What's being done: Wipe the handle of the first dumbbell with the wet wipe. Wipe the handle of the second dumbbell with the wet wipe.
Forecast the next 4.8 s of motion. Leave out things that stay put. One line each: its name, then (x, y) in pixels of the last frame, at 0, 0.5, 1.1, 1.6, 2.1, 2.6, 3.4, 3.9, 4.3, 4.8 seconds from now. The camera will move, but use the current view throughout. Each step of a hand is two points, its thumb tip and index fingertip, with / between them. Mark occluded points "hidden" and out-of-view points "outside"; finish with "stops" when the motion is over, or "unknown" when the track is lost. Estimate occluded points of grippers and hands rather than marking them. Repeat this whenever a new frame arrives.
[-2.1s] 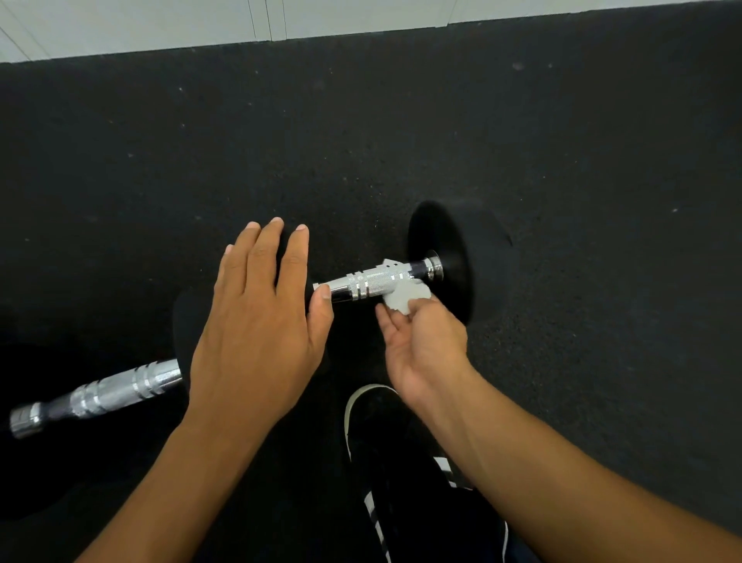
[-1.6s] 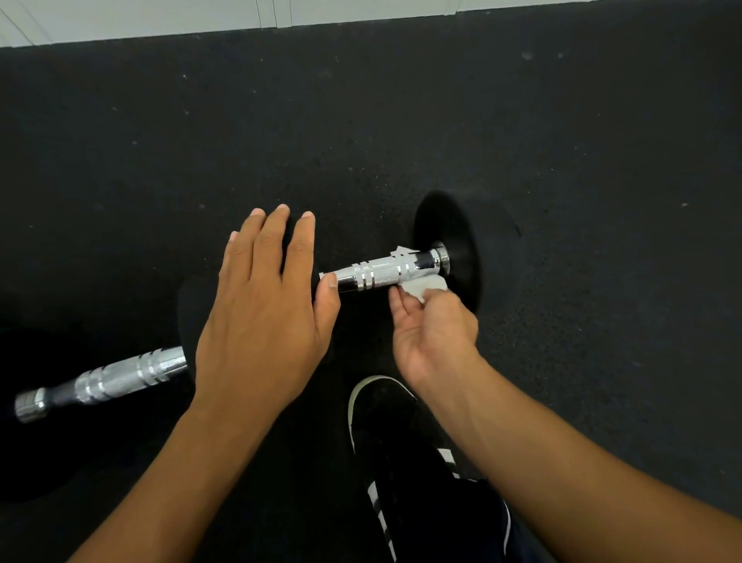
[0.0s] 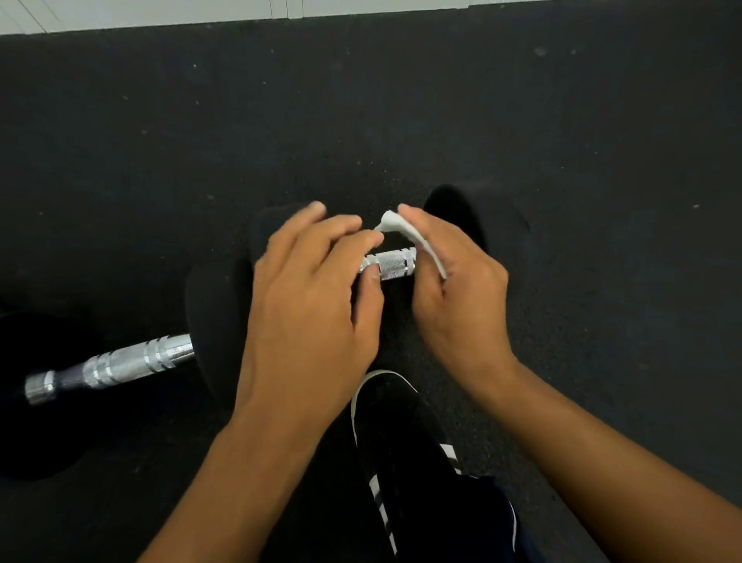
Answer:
white wet wipe: (410, 233) (371, 254) (387, 252) (398, 253) (367, 339) (177, 428) outside outside (21, 425) (48, 386)
left hand: (363, 269)/(365, 232) (324, 285)/(302, 225) (327, 284)/(303, 225) (327, 284)/(303, 225) (325, 276)/(300, 208) (174, 460)/(175, 429) outside outside outside outside
right hand: (426, 248)/(413, 209) (378, 276)/(380, 238) (395, 269)/(394, 236) (431, 289)/(411, 235) (390, 333)/(349, 313) (216, 428)/(184, 396) outside (5, 482)/outside (52, 425)/(13, 386) (106, 438)/(45, 383)

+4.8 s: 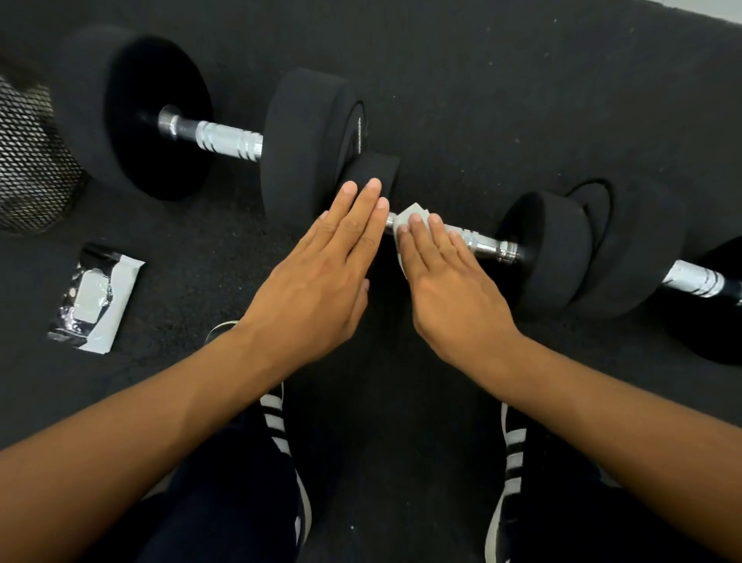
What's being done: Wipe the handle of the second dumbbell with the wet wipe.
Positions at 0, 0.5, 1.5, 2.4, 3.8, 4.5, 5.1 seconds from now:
white wet wipe: (410, 223) (412, 223) (405, 220) (403, 316) (458, 238) (472, 240) (486, 246)
left hand: (364, 279)/(373, 198) (361, 280)/(373, 198) (360, 284)/(374, 196) (375, 284)/(381, 201) (442, 268)/(468, 202) (450, 274)/(472, 200) (463, 262)/(492, 200)
right hand: (420, 280)/(409, 219) (416, 280)/(404, 223) (424, 252)/(415, 199) (425, 322)/(402, 295) (541, 240)/(529, 203) (544, 239)/(528, 202) (542, 238)/(535, 199)

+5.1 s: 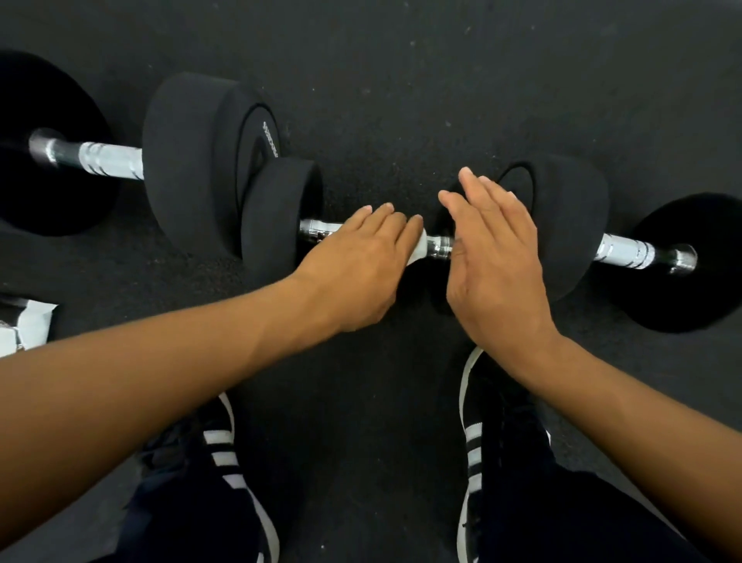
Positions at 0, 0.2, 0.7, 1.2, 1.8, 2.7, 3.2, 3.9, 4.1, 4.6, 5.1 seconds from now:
white wet wipe: (417, 246) (421, 241) (439, 256) (440, 244) (434, 248) (346, 207) (379, 168) (374, 260) (369, 261) (338, 192) (335, 288)
left hand: (396, 265)/(418, 197) (408, 314)/(431, 250) (413, 277)/(441, 217) (411, 277)/(435, 221) (410, 270)/(428, 217) (344, 220)/(365, 195) (276, 200)/(275, 165) (300, 266)/(292, 184) (300, 264)/(290, 184) (305, 269)/(298, 186) (314, 293)/(318, 246)
right hand: (469, 234)/(458, 192) (465, 238)/(458, 193) (463, 236)/(456, 194) (465, 233)/(458, 191) (468, 231)/(457, 192) (401, 217)/(397, 174) (415, 159)/(381, 146) (369, 233)/(384, 243) (362, 235)/(372, 242) (366, 177)/(326, 172) (339, 285)/(333, 264)

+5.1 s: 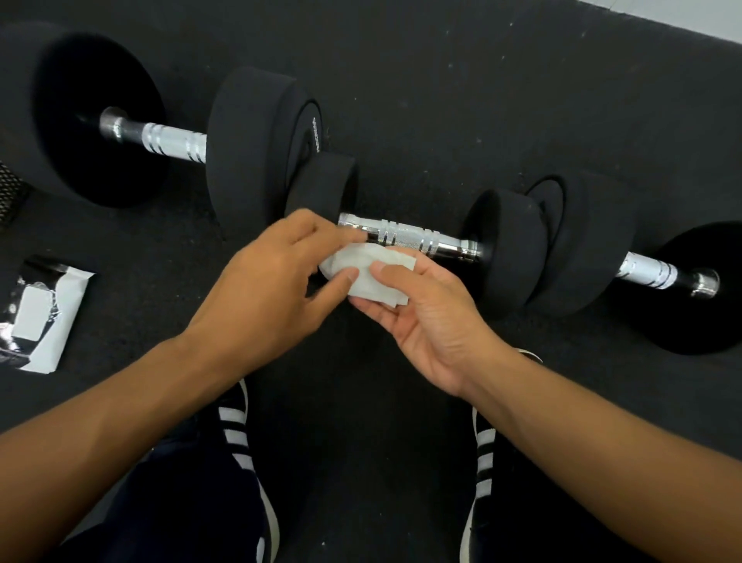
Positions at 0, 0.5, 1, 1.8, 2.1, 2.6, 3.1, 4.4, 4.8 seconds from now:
white wet wipe: (369, 272) (362, 294) (358, 277) (351, 299) (386, 278) (387, 265) (368, 266) (413, 274) (427, 262)
left hand: (350, 273)/(357, 230) (353, 295)/(357, 257) (337, 254)/(343, 240) (349, 277)/(361, 256) (321, 255)/(337, 201) (319, 278)/(334, 198) (338, 292)/(349, 267) (415, 288)/(427, 257) (426, 275)/(440, 249)
right hand: (373, 269)/(367, 251) (380, 265)/(362, 270) (392, 259)/(367, 259) (364, 292)/(343, 278) (394, 287)/(391, 277) (398, 267)/(397, 253) (382, 277)/(369, 258) (487, 250)/(475, 202) (486, 241)/(473, 200)

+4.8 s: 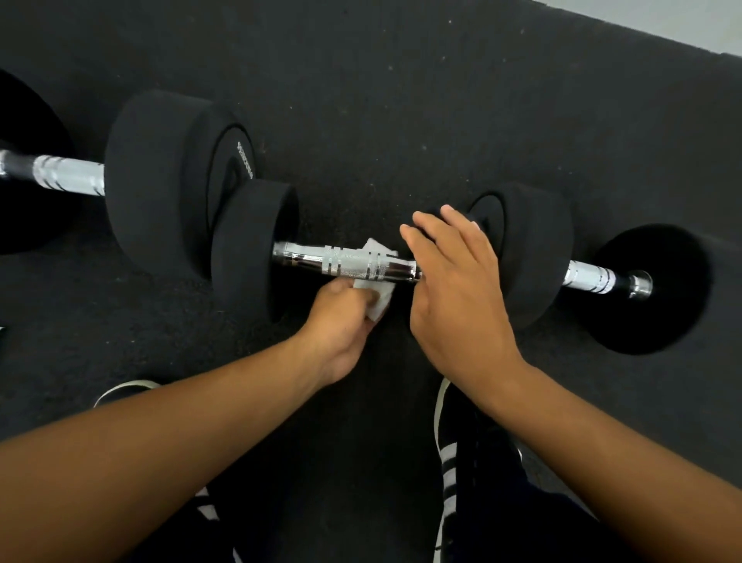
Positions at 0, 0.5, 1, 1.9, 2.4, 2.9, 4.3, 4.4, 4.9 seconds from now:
white wet wipe: (377, 287) (385, 300) (395, 306) (401, 292) (415, 254) (365, 251) (350, 262) (358, 257) (355, 281)
left hand: (376, 301)/(388, 272) (385, 309)/(403, 283) (401, 313)/(416, 289) (401, 299)/(422, 302) (381, 266)/(403, 230) (345, 263)/(339, 235) (326, 250)/(332, 240) (329, 252)/(339, 237) (387, 281)/(403, 255)
right hand: (430, 270)/(416, 225) (428, 272)/(413, 227) (431, 279)/(410, 229) (447, 264)/(419, 217) (448, 258)/(434, 204) (447, 266)/(416, 228) (444, 267)/(413, 234) stops

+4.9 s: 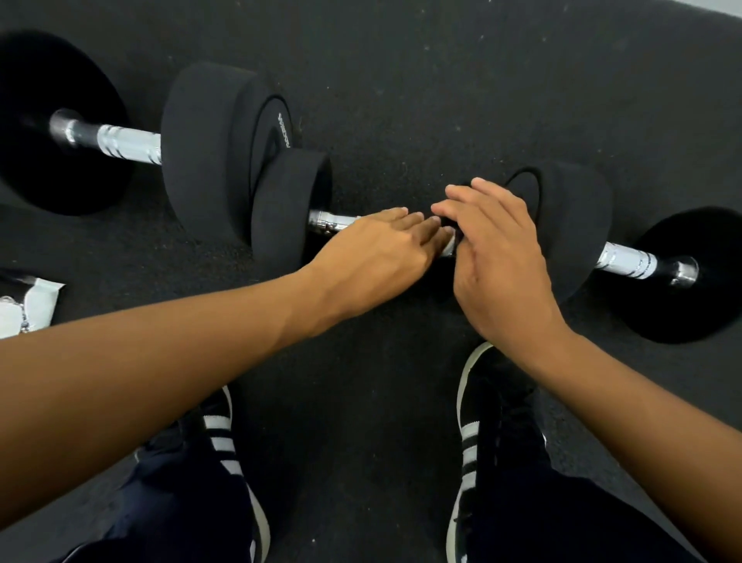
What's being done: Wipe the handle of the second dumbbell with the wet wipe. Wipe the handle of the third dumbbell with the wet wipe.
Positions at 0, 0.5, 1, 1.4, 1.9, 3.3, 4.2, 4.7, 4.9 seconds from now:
white wet wipe: (385, 249) (382, 275) (330, 249) (229, 191) (47, 149) (66, 134) (61, 159) (60, 158) (68, 140)
left hand: (417, 250)/(434, 229) (388, 274)/(401, 264) (342, 266)/(335, 211) (205, 223)/(227, 207) (38, 174)/(55, 156) outside outside outside (2, 180)/outside
right hand: (471, 233)/(444, 205) (423, 259)/(403, 215) (352, 254)/(343, 231) (244, 182)/(227, 161) (58, 144)/(33, 122) (71, 158)/(77, 96) (84, 191)/(57, 119) (82, 191)/(70, 128) (86, 158)/(76, 98)

